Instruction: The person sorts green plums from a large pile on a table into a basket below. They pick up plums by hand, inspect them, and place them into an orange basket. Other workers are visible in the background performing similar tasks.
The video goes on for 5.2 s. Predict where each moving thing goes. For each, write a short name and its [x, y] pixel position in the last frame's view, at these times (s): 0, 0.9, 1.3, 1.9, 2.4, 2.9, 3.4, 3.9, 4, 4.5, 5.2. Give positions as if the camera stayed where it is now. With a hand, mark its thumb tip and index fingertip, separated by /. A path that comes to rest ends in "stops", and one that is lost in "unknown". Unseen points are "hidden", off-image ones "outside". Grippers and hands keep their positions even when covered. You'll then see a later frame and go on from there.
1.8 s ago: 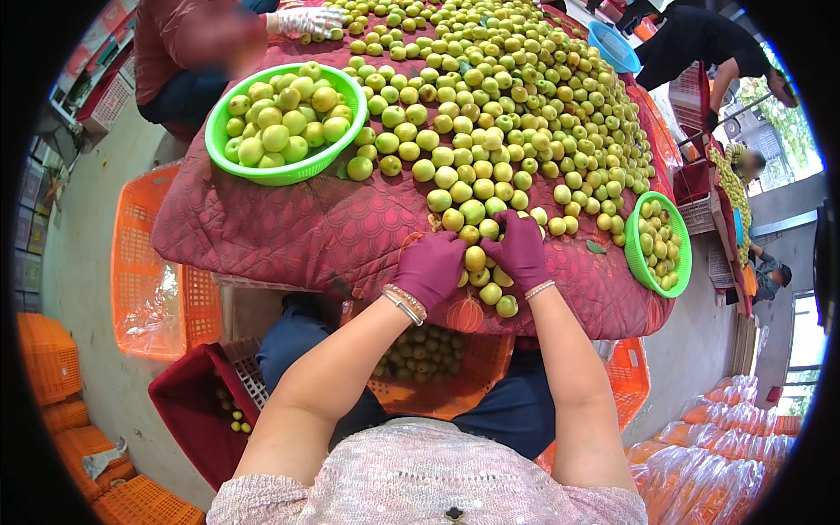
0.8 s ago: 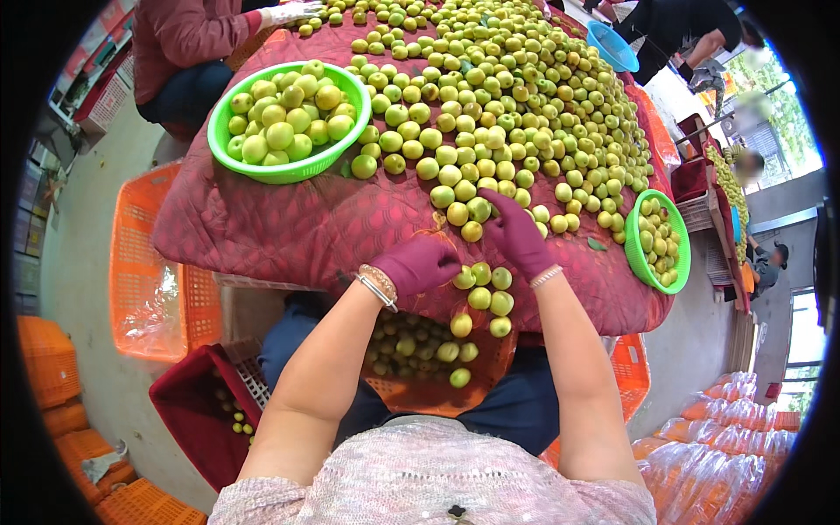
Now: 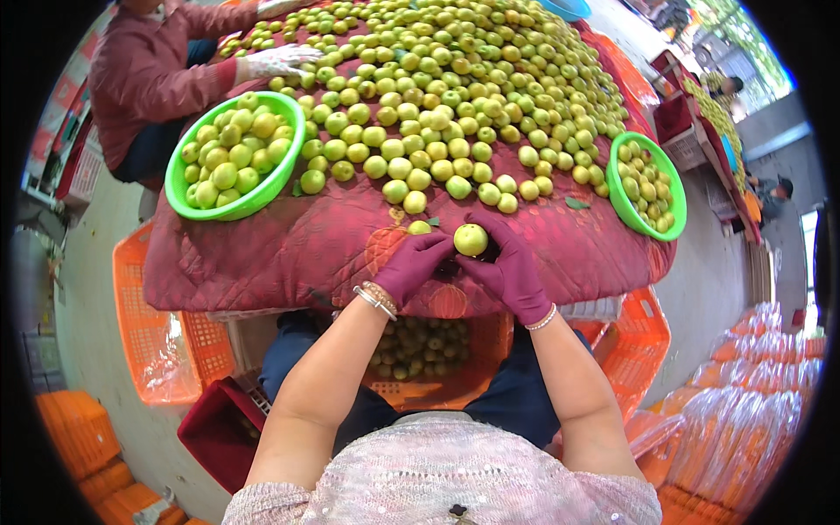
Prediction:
yellow-green plum: hidden hidden hidden [486, 211] [447, 253] [447, 253] [447, 253] [481, 292] [491, 300] [413, 342] hidden
left hand: [450, 241]/[459, 240] [376, 202]/[368, 174] [367, 133]/[354, 116] [390, 202]/[408, 176] [394, 170]/[411, 171] [414, 184]/[424, 183] [415, 182]/[425, 177] [411, 225]/[413, 209] [412, 245]/[416, 230] [421, 301]/[429, 290] [309, 228]/[315, 218]
right hand: [468, 256]/[477, 222] [572, 373]/[572, 372] [659, 352]/[667, 345] [488, 176]/[491, 156] [484, 225]/[484, 206] [469, 248]/[466, 223] [429, 304]/[421, 291] [471, 307]/[488, 254] [474, 311]/[490, 259] [400, 363]/[396, 312] [457, 328]/[455, 314]

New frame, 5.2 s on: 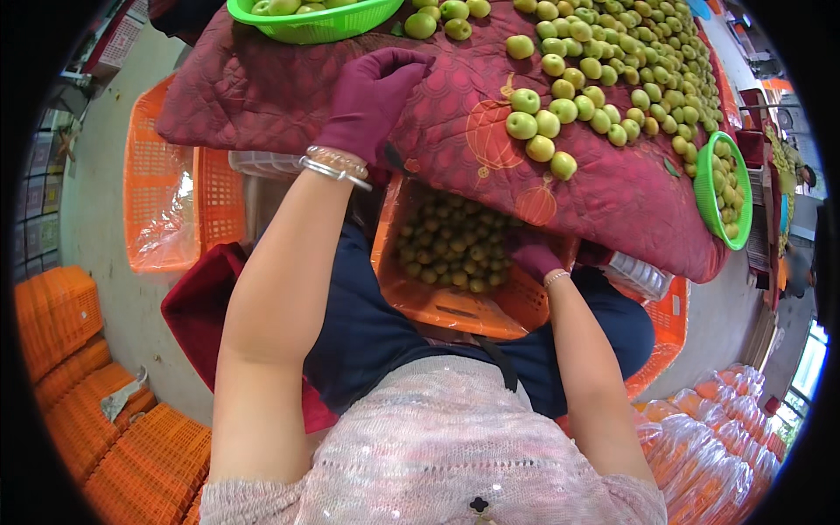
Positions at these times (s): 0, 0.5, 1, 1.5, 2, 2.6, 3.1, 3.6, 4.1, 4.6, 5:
pair of yellowish plums: hidden hidden hidden hidden [481, 260] [503, 253] [583, 223] hidden hidden hidden hidden
handful of green plums: [539, 135] [539, 135] [539, 135] [539, 135] [539, 135] [539, 135] [539, 135] [539, 135] [536, 137] [536, 167] hidden
left hand: [419, 60]/[427, 54] [386, 59]/[399, 52] [413, 59]/[425, 52] [417, 54]/[430, 50] [425, 48]/[436, 45] [449, 61]/[456, 56] [454, 77]/[459, 74] [468, 85]/[473, 80] [521, 132]/[524, 87] [528, 179]/[529, 150] [542, 149]/[542, 130]
right hand: [508, 247]/[508, 232] [465, 250]/[480, 225] [440, 231]/[434, 212] [440, 265]/[433, 251] [483, 244]/[463, 244] [516, 231]/[484, 237] [601, 213]/[574, 194] [731, 211]/[722, 191] [546, 164]/[554, 134] [544, 182]/[546, 164] [639, 127]/[653, 126]

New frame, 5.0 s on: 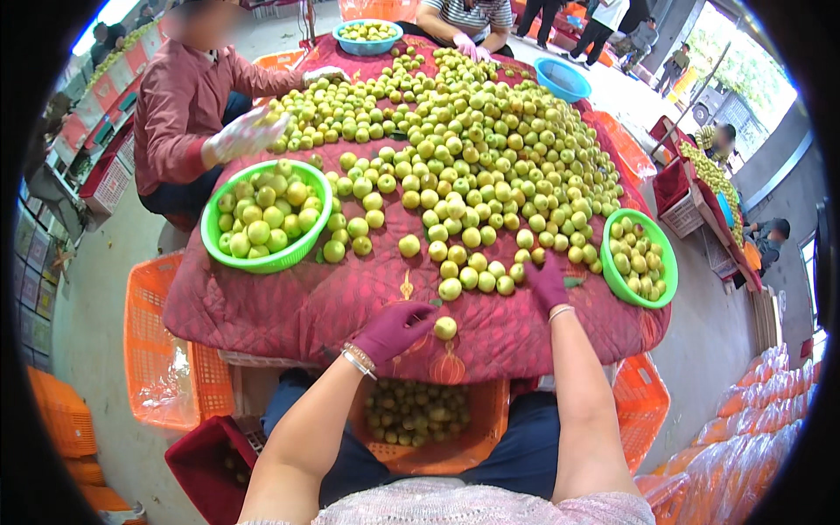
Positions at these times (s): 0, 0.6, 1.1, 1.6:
left hand: [432, 326]/[433, 309] [429, 160]/[422, 143] [439, 129]/[432, 135] [444, 177]/[444, 177]
right hand: [525, 260]/[541, 248] [578, 179]/[586, 183] [544, 155]/[549, 153] [501, 193]/[502, 177]

